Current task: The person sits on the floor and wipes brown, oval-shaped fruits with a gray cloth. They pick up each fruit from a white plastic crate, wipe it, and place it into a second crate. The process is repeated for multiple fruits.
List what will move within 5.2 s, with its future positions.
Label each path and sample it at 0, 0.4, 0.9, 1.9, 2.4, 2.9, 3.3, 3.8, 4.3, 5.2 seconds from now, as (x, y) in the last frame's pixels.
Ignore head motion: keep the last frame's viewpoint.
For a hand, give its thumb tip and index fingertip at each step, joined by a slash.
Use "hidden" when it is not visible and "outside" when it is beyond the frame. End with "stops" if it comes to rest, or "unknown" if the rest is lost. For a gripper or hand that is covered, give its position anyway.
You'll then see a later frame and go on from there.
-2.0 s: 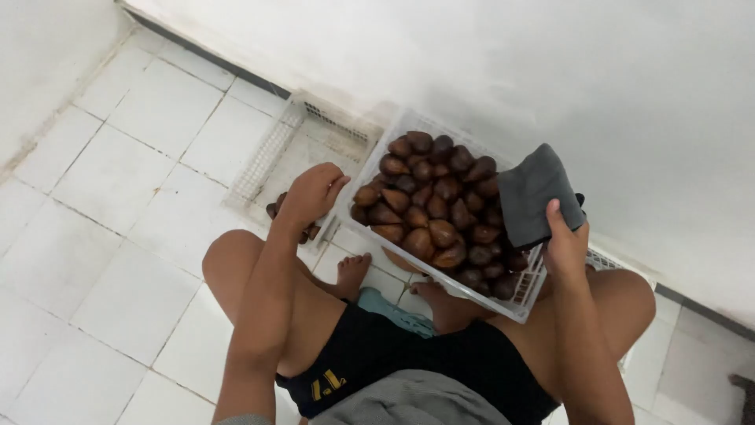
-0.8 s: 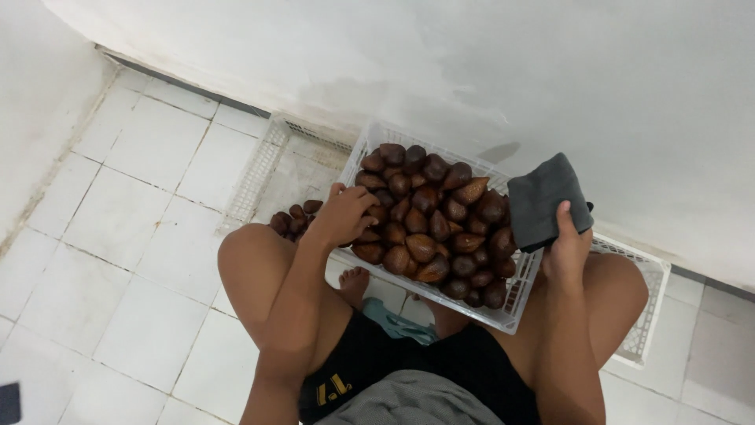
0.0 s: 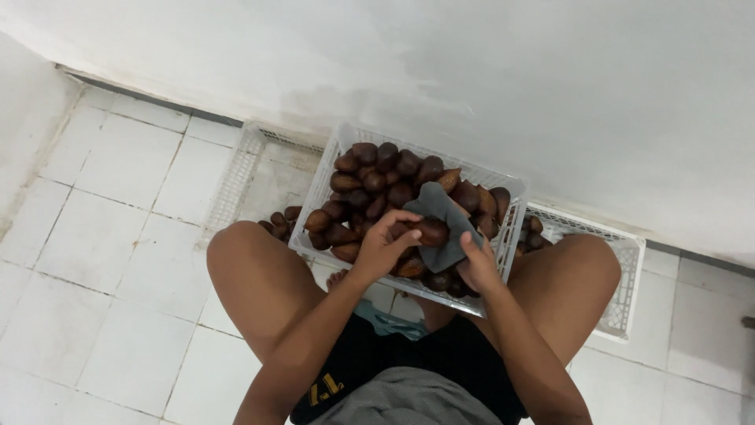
gray cloth: (444, 222) (446, 227) (428, 227) (437, 222) (438, 225) (450, 218) (450, 220) (452, 214) (460, 209) (474, 212)
brown oval salak fruit: (428, 231) (432, 238) (411, 239) (433, 239) (434, 239) (442, 228) (442, 230) (437, 225) (448, 224) (438, 223)
left hand: (418, 230)/(418, 219) (428, 243)/(433, 223) (419, 244)/(408, 241) (428, 238)/(414, 244) (430, 235)/(414, 250) (426, 237)/(422, 238) (426, 237)/(423, 239) (445, 230)/(437, 207) (456, 232)/(454, 214) (438, 230)/(428, 206)
right hand: (465, 225)/(447, 210) (483, 222)/(445, 211) (416, 263)/(423, 225) (455, 223)/(445, 206) (452, 218)/(445, 205) (473, 208)/(459, 208) (476, 209)/(462, 211) (484, 211)/(451, 198) (482, 223)/(475, 202) (477, 231)/(486, 199)

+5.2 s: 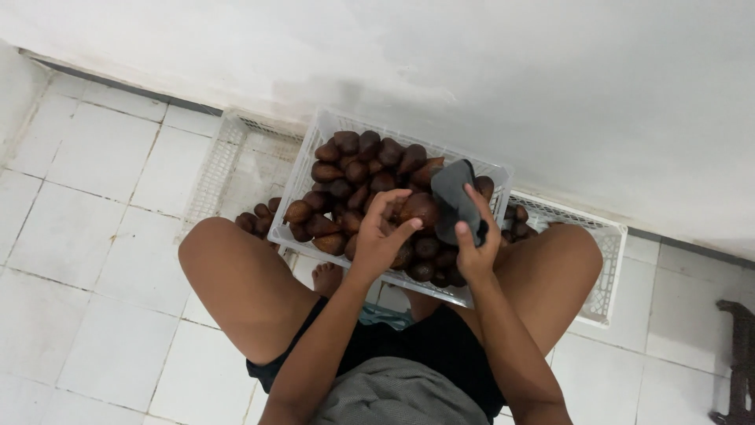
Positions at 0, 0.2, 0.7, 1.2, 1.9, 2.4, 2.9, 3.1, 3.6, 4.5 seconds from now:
gray cloth: (455, 199) (446, 204) (438, 219) (452, 200) (454, 206) (459, 209) (455, 204) (459, 204) (467, 205) (459, 206)
brown oval salak fruit: (419, 211) (416, 217) (422, 219) (428, 221) (419, 215) (416, 206) (425, 215) (423, 215) (431, 226) (435, 226)
left hand: (418, 218)/(409, 193) (417, 219)/(416, 196) (421, 227)/(425, 204) (430, 228)/(423, 195) (413, 211)/(412, 200) (410, 207)/(406, 194) (421, 217)/(413, 215) (418, 214)/(413, 210) (427, 226)/(422, 217) (433, 238)/(420, 220)
right hand: (459, 219)/(468, 186) (440, 237)/(456, 198) (424, 259)/(446, 217) (494, 201)/(468, 185) (487, 211)/(473, 193) (461, 218)/(476, 190) (472, 209)/(475, 188) (479, 212)/(478, 190) (460, 240)/(482, 197) (502, 192)/(467, 189)

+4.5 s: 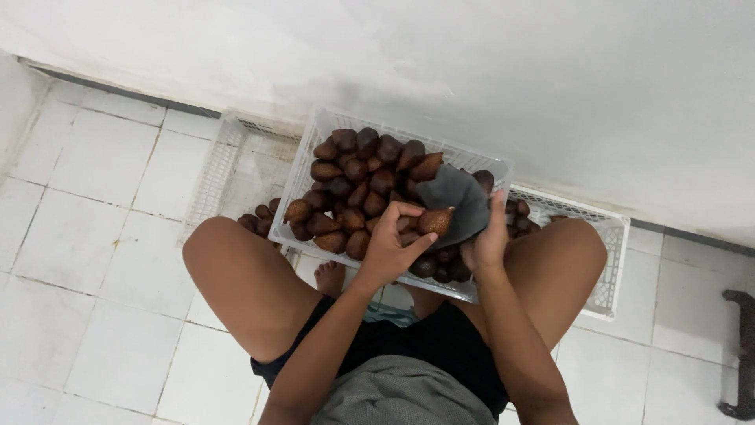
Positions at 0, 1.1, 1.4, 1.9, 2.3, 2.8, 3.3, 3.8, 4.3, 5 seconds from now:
gray cloth: (458, 202) (447, 199) (417, 194) (452, 198) (448, 195) (407, 197) (444, 196) stops
brown oval salak fruit: (434, 222) (411, 212) (408, 218) (396, 205) (390, 203) (397, 221) (407, 202) (428, 210) (419, 203) (422, 208)
left hand: (432, 234)/(418, 216) (403, 219)/(409, 204) (405, 224)/(413, 208) (391, 213)/(384, 193) (383, 211)/(380, 185) (405, 232)/(389, 210) (404, 213)/(396, 190) (432, 226)/(425, 198) (420, 209)/(412, 189) (410, 203)/(420, 189)
right hand: (500, 186)/(465, 185) (468, 202)/(463, 185) (429, 214)/(422, 192) (472, 197)/(463, 191) (461, 210)/(458, 192) (410, 216)/(412, 196) (476, 204)/(466, 190) (427, 214)/(448, 178) (432, 226)/(451, 191) (436, 220)/(437, 194)

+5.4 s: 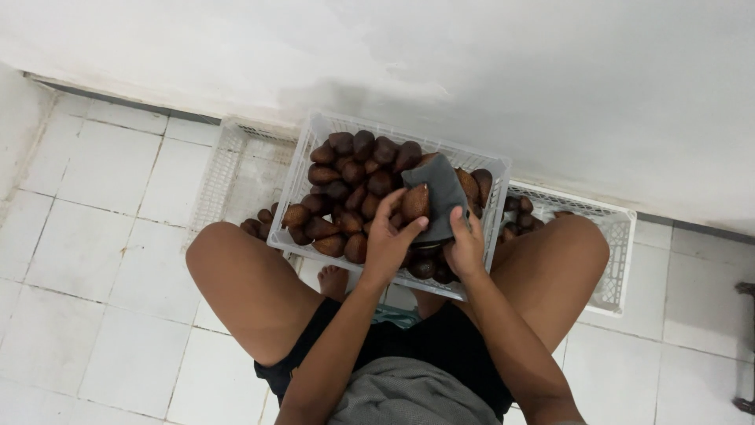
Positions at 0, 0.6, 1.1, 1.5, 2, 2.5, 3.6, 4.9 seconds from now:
gray cloth: (439, 197) (434, 200) (441, 199) (431, 238) (433, 209) (438, 200) (435, 210) (426, 208)
brown oval salak fruit: (414, 203) (410, 204) (396, 213) (421, 191) (370, 185) (399, 200) (393, 211) (397, 211)
left hand: (424, 216)/(408, 194) (421, 213)/(410, 191) (381, 204)/(410, 203) (402, 181)/(437, 182) (349, 184)/(376, 174) (406, 208)/(403, 186) (389, 212)/(393, 196) (391, 215)/(398, 197)
right hand: (457, 210)/(444, 193) (442, 218)/(434, 199) (475, 197)/(452, 191) (458, 205)/(441, 217) (451, 202)/(450, 214) (447, 212)/(456, 186) (443, 211)/(449, 181) (429, 212)/(425, 183)

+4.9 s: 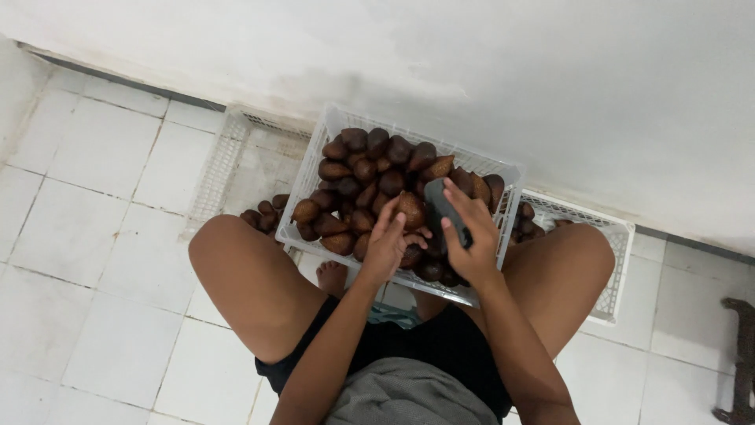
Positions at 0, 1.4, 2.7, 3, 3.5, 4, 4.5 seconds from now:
gray cloth: (444, 210) (428, 217) (437, 250) (431, 236) (440, 215) (448, 233) (469, 218)
left hand: (402, 215)/(410, 197) (383, 205)/(409, 197) (422, 224)/(413, 209) (417, 223)/(404, 210) (405, 218)/(394, 206) (422, 227)/(402, 214) (406, 223)/(413, 202)
right hand: (445, 215)/(444, 185) (431, 236)/(424, 213) (439, 218)/(434, 203) (432, 233)/(436, 199) (445, 222)/(452, 189) (459, 218)/(448, 195) (508, 212)/(497, 182)

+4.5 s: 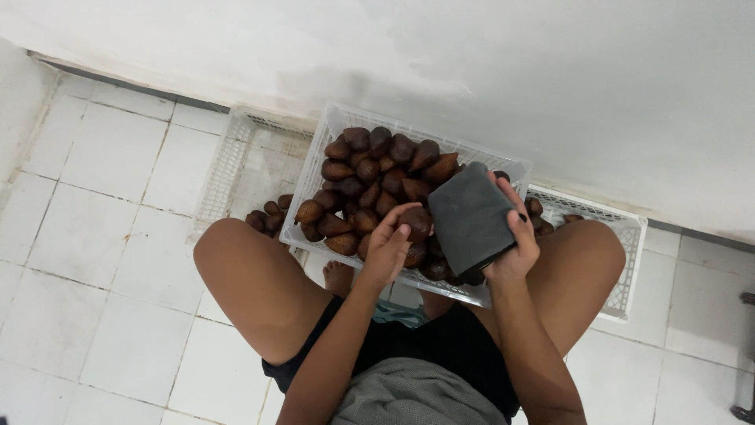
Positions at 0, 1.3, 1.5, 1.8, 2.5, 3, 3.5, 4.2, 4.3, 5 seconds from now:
gray cloth: (473, 217) (441, 227) (443, 222) (444, 227) (472, 207) (432, 231) (461, 215) (461, 215) (468, 212) (499, 205)
brown oval salak fruit: (414, 223) (417, 230) (420, 229) (419, 230) (418, 225) (405, 232) (429, 229) (427, 229) (424, 227) (421, 221)
left hand: (409, 223)/(416, 202) (410, 229)/(421, 210) (415, 229)/(423, 210) (418, 231)/(425, 210) (418, 228)/(424, 208) (423, 233)/(420, 211) (439, 241)/(427, 213) (433, 239)/(424, 214) (426, 235)/(417, 211) (425, 233)/(414, 202)
right hand: (513, 211)/(502, 180) (439, 235)/(450, 184) (443, 229)/(460, 180) (457, 220)/(463, 179) (482, 198)/(500, 201) (419, 244)/(422, 205) (478, 195)/(464, 190) (474, 195)/(462, 190) (493, 194)/(483, 184) (531, 218)/(536, 186)

